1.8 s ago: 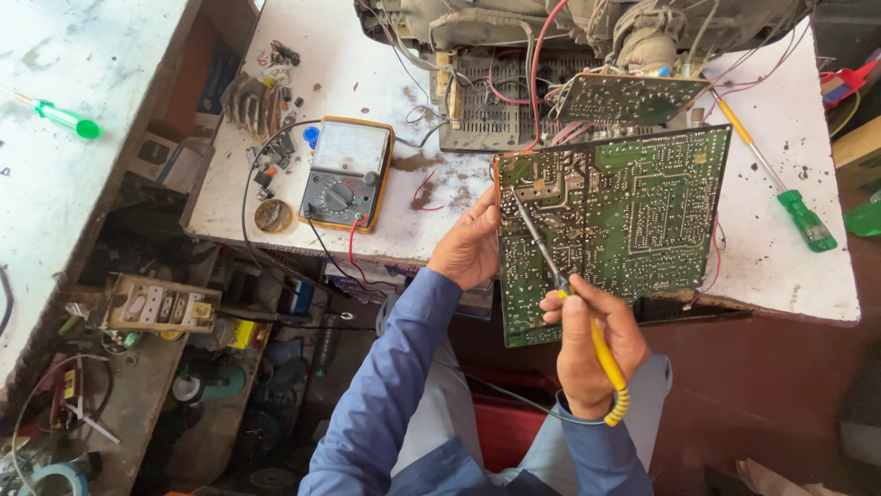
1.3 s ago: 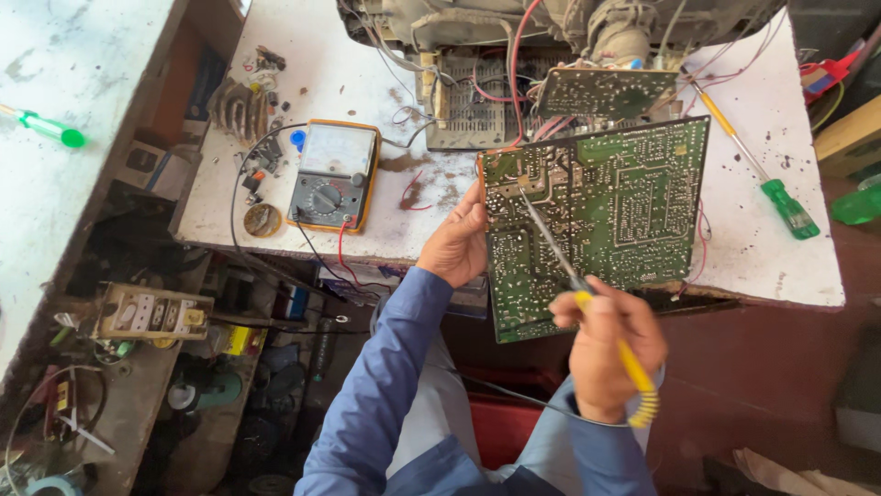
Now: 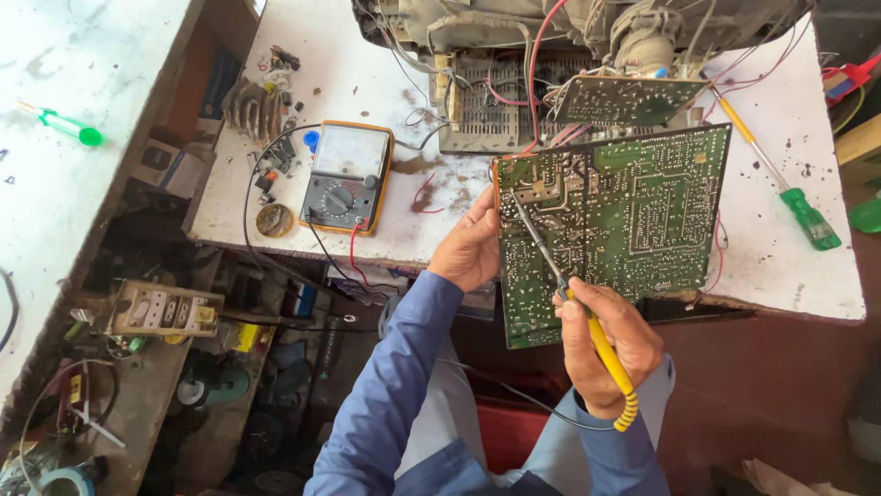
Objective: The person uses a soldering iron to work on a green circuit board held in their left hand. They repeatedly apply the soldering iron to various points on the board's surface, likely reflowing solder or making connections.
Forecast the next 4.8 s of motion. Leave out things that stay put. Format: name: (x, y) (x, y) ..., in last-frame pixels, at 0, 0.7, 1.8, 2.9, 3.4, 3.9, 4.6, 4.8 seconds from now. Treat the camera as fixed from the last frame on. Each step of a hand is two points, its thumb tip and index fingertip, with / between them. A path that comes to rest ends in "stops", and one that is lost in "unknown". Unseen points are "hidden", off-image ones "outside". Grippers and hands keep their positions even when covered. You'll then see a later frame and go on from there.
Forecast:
yellow-handled soldering iron: (574, 299) (563, 303) (471, 281) (568, 286) (581, 294) (577, 292) (590, 286) (589, 285)
left hand: (495, 214)/(516, 172) (494, 214)/(511, 175) (507, 216)/(524, 192) (503, 207)/(521, 178) stops
right hand: (574, 305)/(579, 283) (553, 291)/(556, 272) (448, 277)/(442, 258) (581, 287)/(572, 267) (586, 296)/(588, 277) (582, 293)/(585, 274) (611, 288)/(599, 269) (608, 286)/(599, 268)

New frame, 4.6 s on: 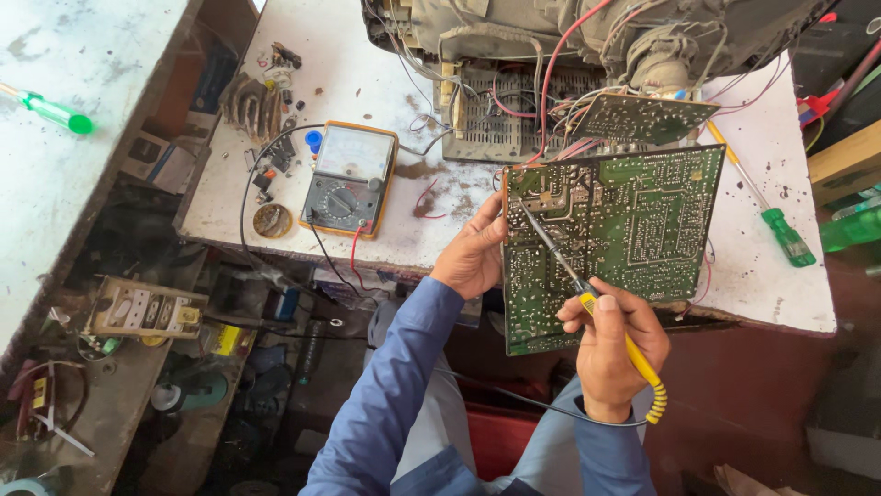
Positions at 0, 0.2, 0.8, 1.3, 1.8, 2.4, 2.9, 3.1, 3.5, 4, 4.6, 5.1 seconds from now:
yellow-handled soldering iron: (588, 299) (587, 298) (697, 342) (645, 315) (596, 286) (577, 298) (743, 364) (705, 340) (596, 290) (591, 291) (585, 297) (577, 302)
right hand: (609, 301)/(597, 282) (606, 299)/(596, 281) (730, 348)/(717, 345) (671, 316)/(652, 313) (619, 283)/(599, 273) (594, 303)/(585, 284) (771, 360)/(749, 362) (729, 340)/(707, 342) (619, 286)/(598, 273) (614, 287)/(594, 277) (603, 302)/(593, 283) (590, 305)/(586, 286)

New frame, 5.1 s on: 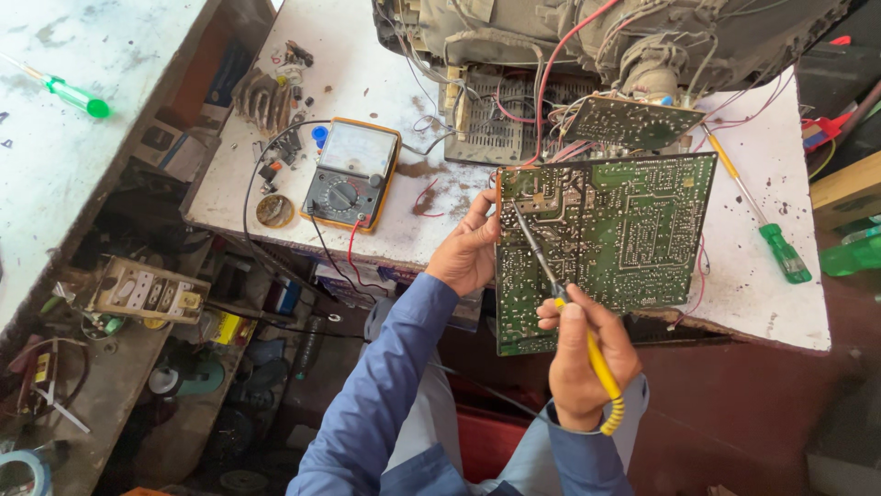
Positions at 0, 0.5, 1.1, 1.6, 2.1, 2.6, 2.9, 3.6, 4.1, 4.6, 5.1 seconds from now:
yellow-handled soldering iron: (563, 304) (564, 303) (563, 305) (577, 306) (735, 390) (548, 315) (539, 311) (531, 313) (532, 312) (673, 349) (680, 346)
right hand: (575, 308)/(572, 288) (577, 303)/(570, 287) (574, 305)/(571, 288) (598, 308)/(586, 294) (763, 388)/(739, 383) (551, 317)/(558, 298) (542, 313)/(548, 295) (534, 314)/(541, 297) (537, 311)/(540, 294) (698, 352)/(684, 359) (709, 355)/(690, 342)

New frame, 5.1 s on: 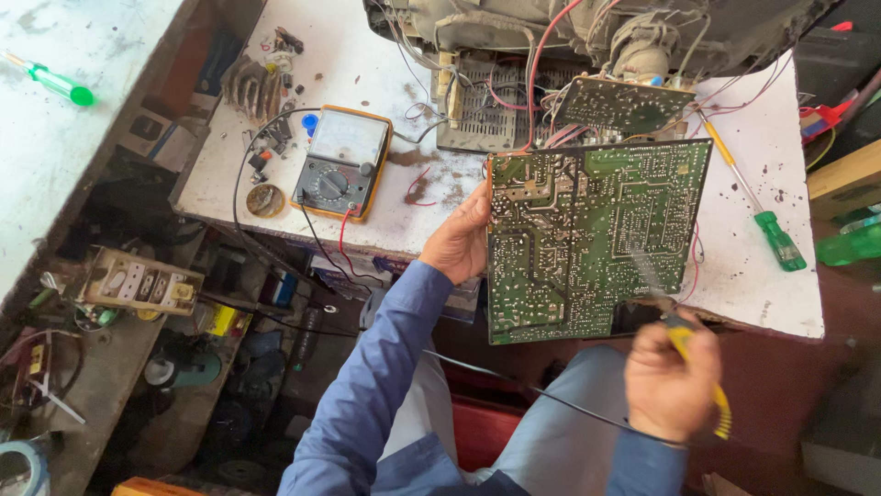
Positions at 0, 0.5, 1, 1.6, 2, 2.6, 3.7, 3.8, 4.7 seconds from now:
large green circuit board: (593, 236) (595, 231) (594, 231) (595, 231) (595, 232) (594, 231) (594, 230) (595, 230) (575, 226)
yellow-handled soldering iron: (680, 335) (594, 304) (583, 301) (581, 299) (582, 300) (583, 299) (584, 295) (584, 296) (727, 365)
left hand: (483, 200)/(514, 167) (482, 200)/(519, 169) (484, 199)/(517, 164) (484, 199)/(519, 165) (483, 201)/(518, 169) (482, 201)/(517, 166) (482, 198)/(518, 169) (483, 200)/(517, 170) (474, 196)/(494, 171)
right hand: (709, 344)/(690, 331) (607, 308)/(606, 286) (601, 304)/(592, 285) (600, 301)/(587, 284) (601, 300)/(587, 284) (603, 300)/(589, 283) (608, 295)/(590, 283) (607, 296)/(589, 284) (751, 369)/(731, 351)

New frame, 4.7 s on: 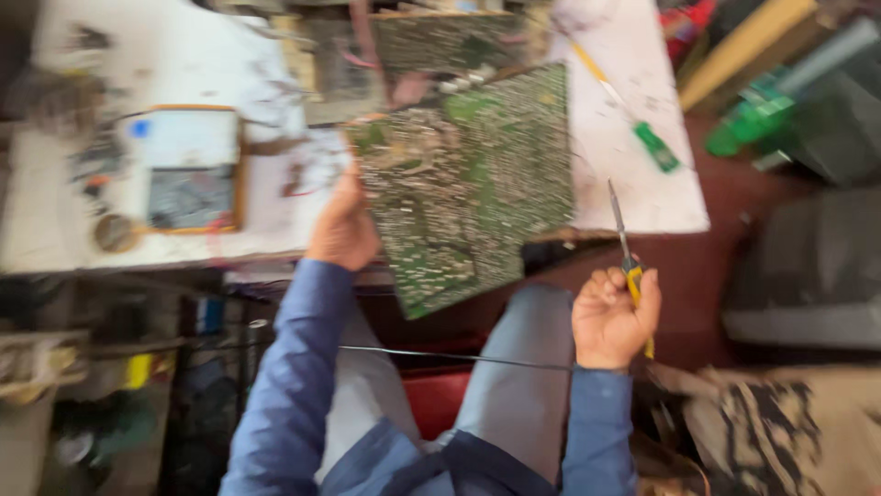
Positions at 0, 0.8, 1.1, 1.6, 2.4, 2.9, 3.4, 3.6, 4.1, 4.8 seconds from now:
large green circuit board: (468, 183) (485, 181) stops
yellow-handled soldering iron: (635, 280) (518, 260) (492, 254) stops
left hand: (355, 176)/(374, 144) (359, 179)/(391, 146) (359, 176)/(395, 142) (362, 175)/(394, 142) (360, 182)/(394, 141) (360, 182)/(392, 141) (359, 182)/(393, 141) (358, 181)/(391, 141) (358, 181)/(393, 146) (359, 183)/(389, 153)
right hand: (655, 278)/(635, 266) (539, 260)/(524, 244) (512, 249)/(495, 237) (512, 248)/(495, 239) (522, 242)/(502, 236) stops

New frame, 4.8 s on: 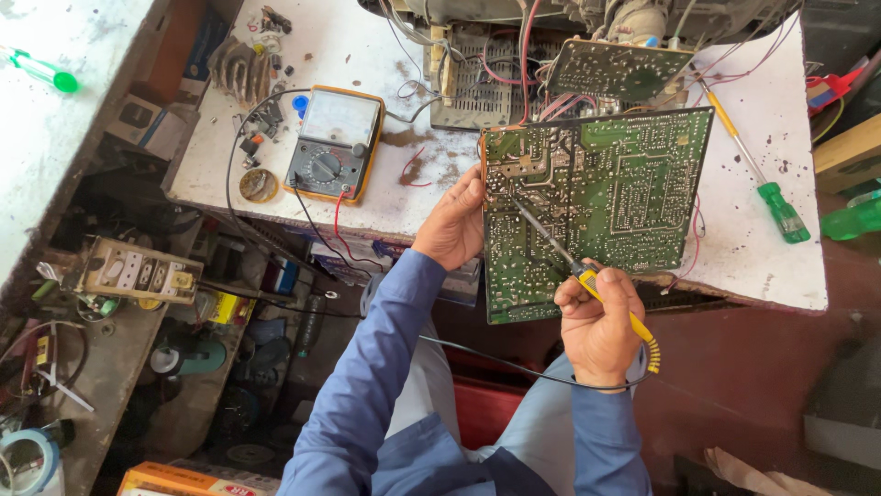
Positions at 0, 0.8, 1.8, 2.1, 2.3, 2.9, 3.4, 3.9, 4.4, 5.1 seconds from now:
large green circuit board: (591, 209) (592, 208) (592, 208) (592, 208) (596, 208) (590, 210) (572, 205) (571, 204) (593, 211) (588, 209)
yellow-handled soldering iron: (588, 278) (585, 288) (597, 285) (588, 274) (588, 273) (568, 286) (740, 345) (714, 343) (571, 295) (573, 284)
left hand: (476, 182)/(505, 161) (475, 228)/(465, 191) (414, 196)/(414, 187) (469, 199)/(476, 176) (472, 184)/(501, 171) (475, 176)/(510, 164) (456, 155)/(501, 146) (459, 161)/(485, 149) (475, 166)/(517, 167) (474, 166)/(519, 166)
right hand: (611, 275)/(590, 267) (606, 282)/(586, 273) (619, 283)/(597, 272) (611, 272)/(593, 261) (610, 270)/(589, 260) (581, 290)/(576, 271) (768, 351)/(744, 337) (740, 349)/(719, 328) (568, 295)/(576, 274) (590, 286)/(583, 268)

